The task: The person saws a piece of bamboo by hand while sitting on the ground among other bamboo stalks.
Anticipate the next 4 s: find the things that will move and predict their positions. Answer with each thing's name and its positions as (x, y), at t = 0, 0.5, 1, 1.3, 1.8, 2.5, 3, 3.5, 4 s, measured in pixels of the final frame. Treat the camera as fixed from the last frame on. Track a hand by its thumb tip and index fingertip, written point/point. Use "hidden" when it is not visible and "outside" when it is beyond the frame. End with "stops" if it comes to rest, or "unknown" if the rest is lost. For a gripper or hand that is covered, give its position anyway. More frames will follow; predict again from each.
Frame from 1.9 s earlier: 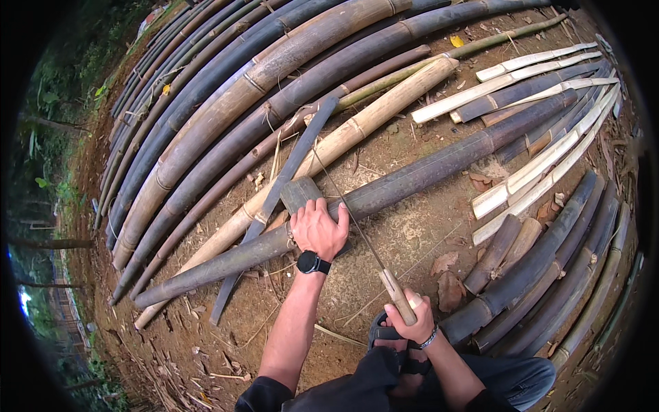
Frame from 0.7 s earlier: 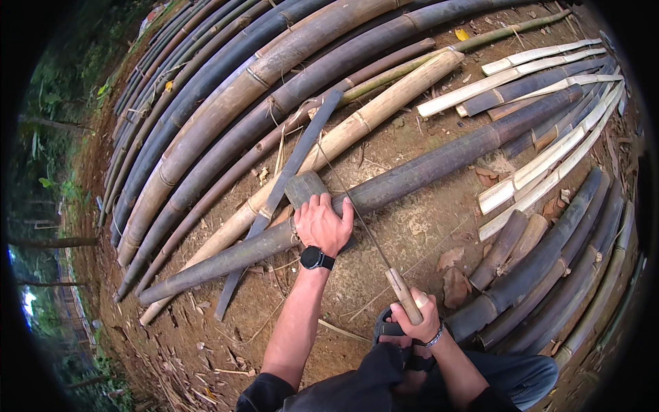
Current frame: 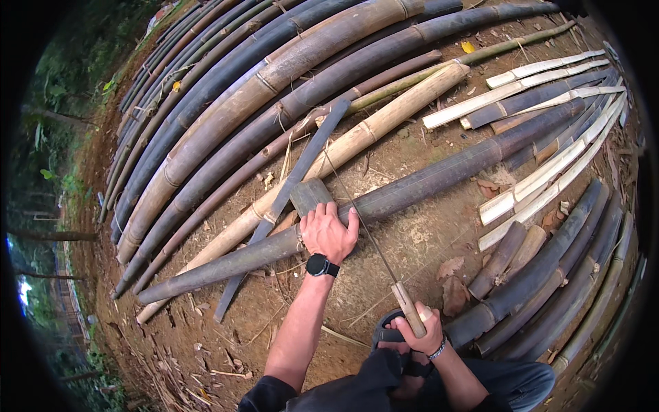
hand saw with wooden handle: (377, 247) (372, 241) (378, 247) (375, 249) (367, 238) (372, 245) (365, 234) (369, 236) (377, 242)
right hand: (393, 320)/(406, 313) (390, 315)/(404, 309) (390, 316)/(404, 307) (390, 315)/(402, 305) (385, 310)/(397, 300) (388, 314)/(402, 307) (385, 311)/(398, 301) (389, 309)/(403, 305) (395, 311)/(407, 306)

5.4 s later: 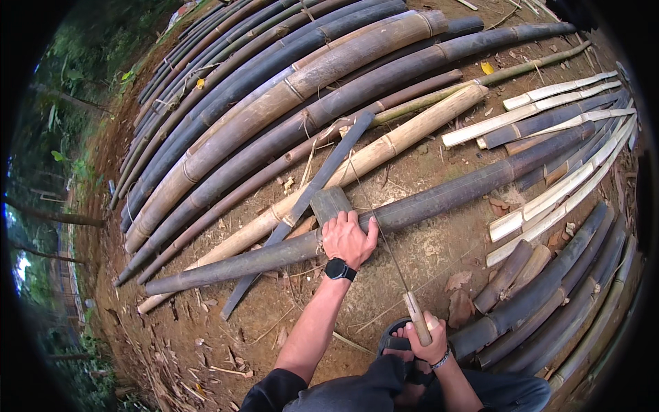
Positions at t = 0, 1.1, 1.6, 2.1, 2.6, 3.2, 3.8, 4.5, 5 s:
hand saw with wooden handle: (393, 257) (385, 247) (387, 248) (391, 257) (381, 242) (381, 245) (382, 244) (384, 250) (394, 240)
right hand: (404, 320)/(414, 320) (400, 319)/(410, 313) (403, 318)/(412, 316) (402, 319)/(413, 317) (398, 313)/(409, 312) (398, 316)/(408, 310) (398, 313)/(406, 308) (399, 315)/(408, 313) (413, 301)/(416, 300)

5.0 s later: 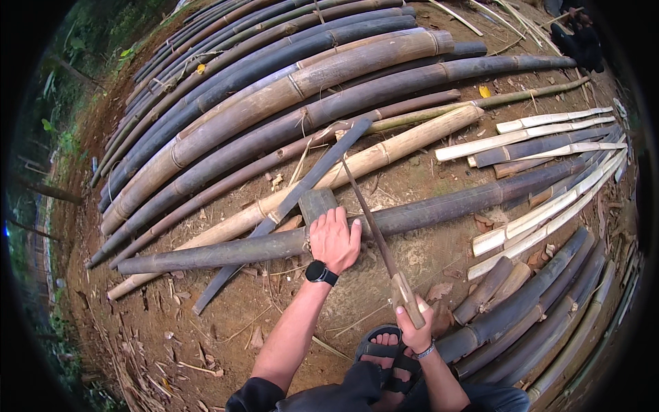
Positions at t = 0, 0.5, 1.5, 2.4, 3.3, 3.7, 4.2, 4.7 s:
hand saw with wooden handle: (383, 246) (429, 228) (381, 250) (381, 264) (377, 260) (370, 254) (371, 251) (376, 254)
right hand: (398, 308)/(401, 308) (438, 322)/(437, 315) (392, 323)/(403, 326) (382, 327)/(392, 328) (382, 325)/(391, 323) (381, 325)/(388, 319) (380, 323)/(389, 322) (382, 325)/(392, 323)

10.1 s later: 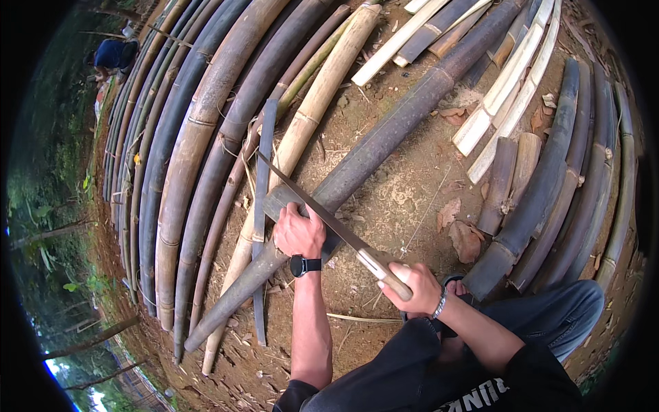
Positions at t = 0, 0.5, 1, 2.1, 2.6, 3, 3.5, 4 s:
hand saw with wooden handle: (332, 221) (337, 230) (327, 215) (332, 224) (329, 215) (332, 220) (332, 214) (345, 228)

